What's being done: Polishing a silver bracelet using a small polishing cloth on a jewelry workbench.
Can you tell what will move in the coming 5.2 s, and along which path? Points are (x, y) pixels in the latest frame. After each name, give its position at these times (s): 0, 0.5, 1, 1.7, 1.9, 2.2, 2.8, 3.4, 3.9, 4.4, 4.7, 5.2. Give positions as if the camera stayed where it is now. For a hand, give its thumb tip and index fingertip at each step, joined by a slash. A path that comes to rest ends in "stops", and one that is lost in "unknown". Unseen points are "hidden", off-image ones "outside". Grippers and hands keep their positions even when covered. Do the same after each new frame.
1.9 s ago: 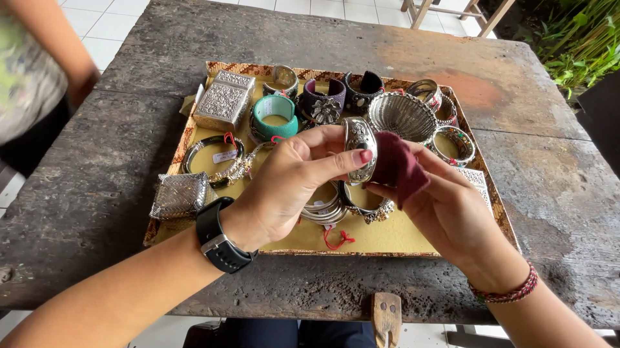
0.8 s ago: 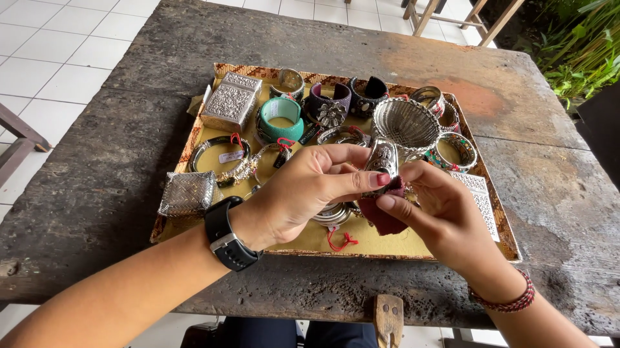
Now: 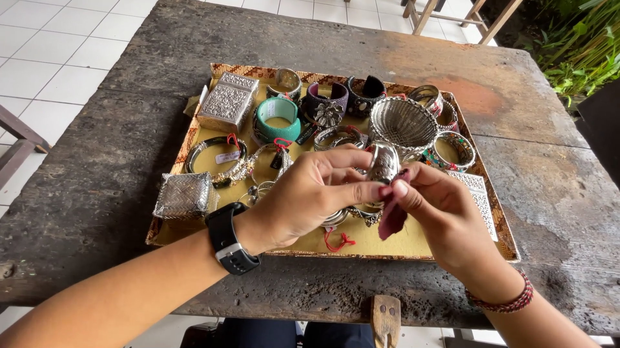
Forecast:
silver cuff bracelet with dark stone: (383, 169) (388, 182) (381, 172) (390, 168) (391, 173) (386, 178) (390, 178) (385, 184) (384, 184) (387, 177) stops
maroon polishing cloth: (393, 208) (406, 197) (390, 209) (398, 205) (391, 209) (400, 198) (395, 207) (399, 199) (400, 200) (394, 204) (408, 197) (418, 196)
left hand: (382, 194)/(396, 178) (387, 214)/(403, 175) (376, 203)/(387, 170) (385, 201)/(396, 174) (371, 212)/(394, 180) (387, 219)/(402, 192) (381, 221)/(384, 215) (384, 219)/(393, 206) (382, 217)/(392, 201) (380, 219)/(387, 207) (379, 214)/(393, 174) (383, 212)/(401, 173)
right hand: (393, 189)/(390, 203) (405, 169)/(401, 203) (389, 196)/(395, 207) (399, 188)/(390, 196) (389, 193)/(385, 207) (410, 173)/(400, 208) (393, 188)/(404, 210) (400, 181)/(390, 194) (399, 184)/(393, 198) (393, 189)/(405, 207) (408, 179)/(399, 193) (415, 176)/(400, 187)

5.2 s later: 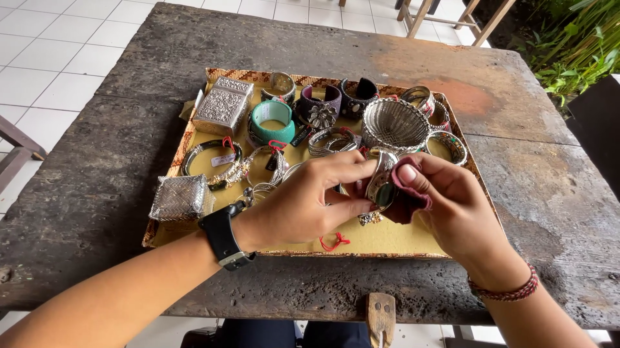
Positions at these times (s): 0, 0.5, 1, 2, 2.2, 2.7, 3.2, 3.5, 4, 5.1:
silver cuff bracelet with dark stone: (380, 178) (379, 167) (375, 165) (372, 166) (371, 170) (365, 160) (362, 128) (365, 136) (371, 155) (369, 155)
maroon polishing cloth: (407, 193) (435, 157) (406, 170) (396, 164) (394, 171) (396, 168) (373, 144) (380, 149) (384, 160) (385, 156)
left hand: (373, 210)/(390, 172) (370, 201)/(381, 152) (364, 198)/(374, 170) (370, 199)/(367, 180) (369, 203)/(368, 182) (366, 189)/(371, 181) (366, 162)/(372, 149) (358, 170)/(366, 152) (362, 193)/(369, 175) (367, 191)/(380, 166)
right hand: (404, 174)/(390, 185) (441, 144)/(423, 139) (414, 163)/(390, 146) (399, 162)/(393, 157) (401, 167)/(392, 161) (408, 165)/(385, 151) (382, 142)/(369, 141) (384, 151)/(367, 152) (394, 161)/(377, 164) (394, 154)/(383, 173)

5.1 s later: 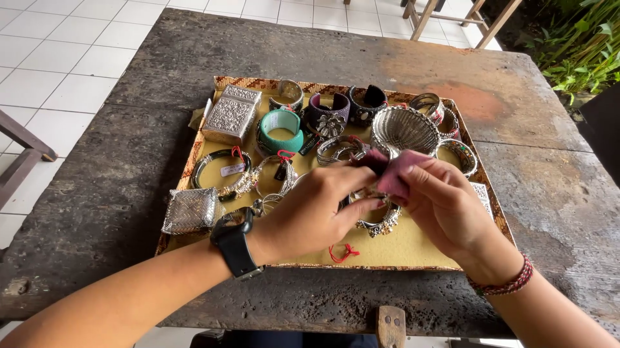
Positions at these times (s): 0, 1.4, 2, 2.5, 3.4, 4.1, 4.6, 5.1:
silver cuff bracelet with dark stone: (380, 171) (384, 172) (388, 187) (388, 173) (382, 181) (389, 173) (384, 178) (384, 172)
maroon polishing cloth: (396, 172) (403, 172) (406, 171) (400, 187) (405, 185) (392, 195) (406, 178) (402, 187)
left hand: (377, 207)/(391, 183) (365, 188)/(379, 187) (376, 197)/(373, 206) (368, 201)/(387, 194) (381, 219)/(376, 208) (377, 208)/(370, 208) (370, 201)/(384, 199) (384, 196)/(398, 192)
right hand: (405, 171)/(394, 189) (402, 177)/(393, 182) (410, 164)/(410, 183) (404, 184)/(383, 190) (407, 182)/(389, 196) (397, 189)/(397, 197) (411, 178)/(407, 182) (395, 199)/(404, 191)

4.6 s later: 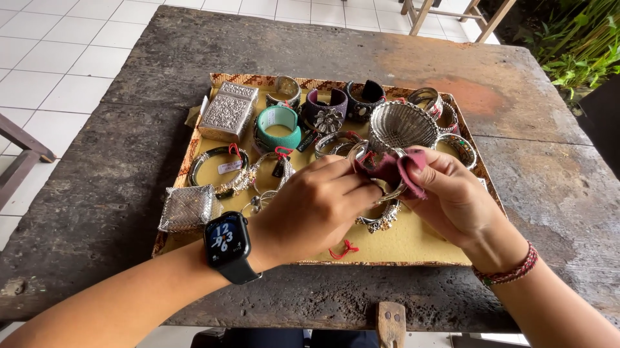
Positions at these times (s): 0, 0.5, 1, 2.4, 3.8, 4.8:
maroon polishing cloth: (403, 172) (398, 180) (408, 175) (405, 186) (387, 186) (390, 192)
left hand: (367, 195)/(380, 193) (379, 190)/(394, 185) (384, 217)/(382, 210) (368, 209)/(360, 210) (377, 193)/(396, 197) (371, 193)/(383, 161)
right hand: (408, 171)/(404, 175) (391, 192)/(400, 184) (402, 158)/(396, 172) (408, 179)/(398, 191) (377, 197)/(390, 192) (391, 179)/(376, 182)

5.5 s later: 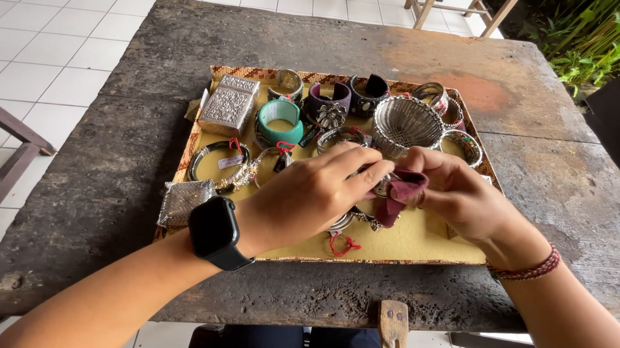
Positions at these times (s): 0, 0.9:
maroon polishing cloth: (400, 194) (398, 182)
left hand: (359, 182)/(388, 164) (367, 196)/(385, 164)
right hand: (400, 194)/(400, 200) (394, 196)/(380, 186)

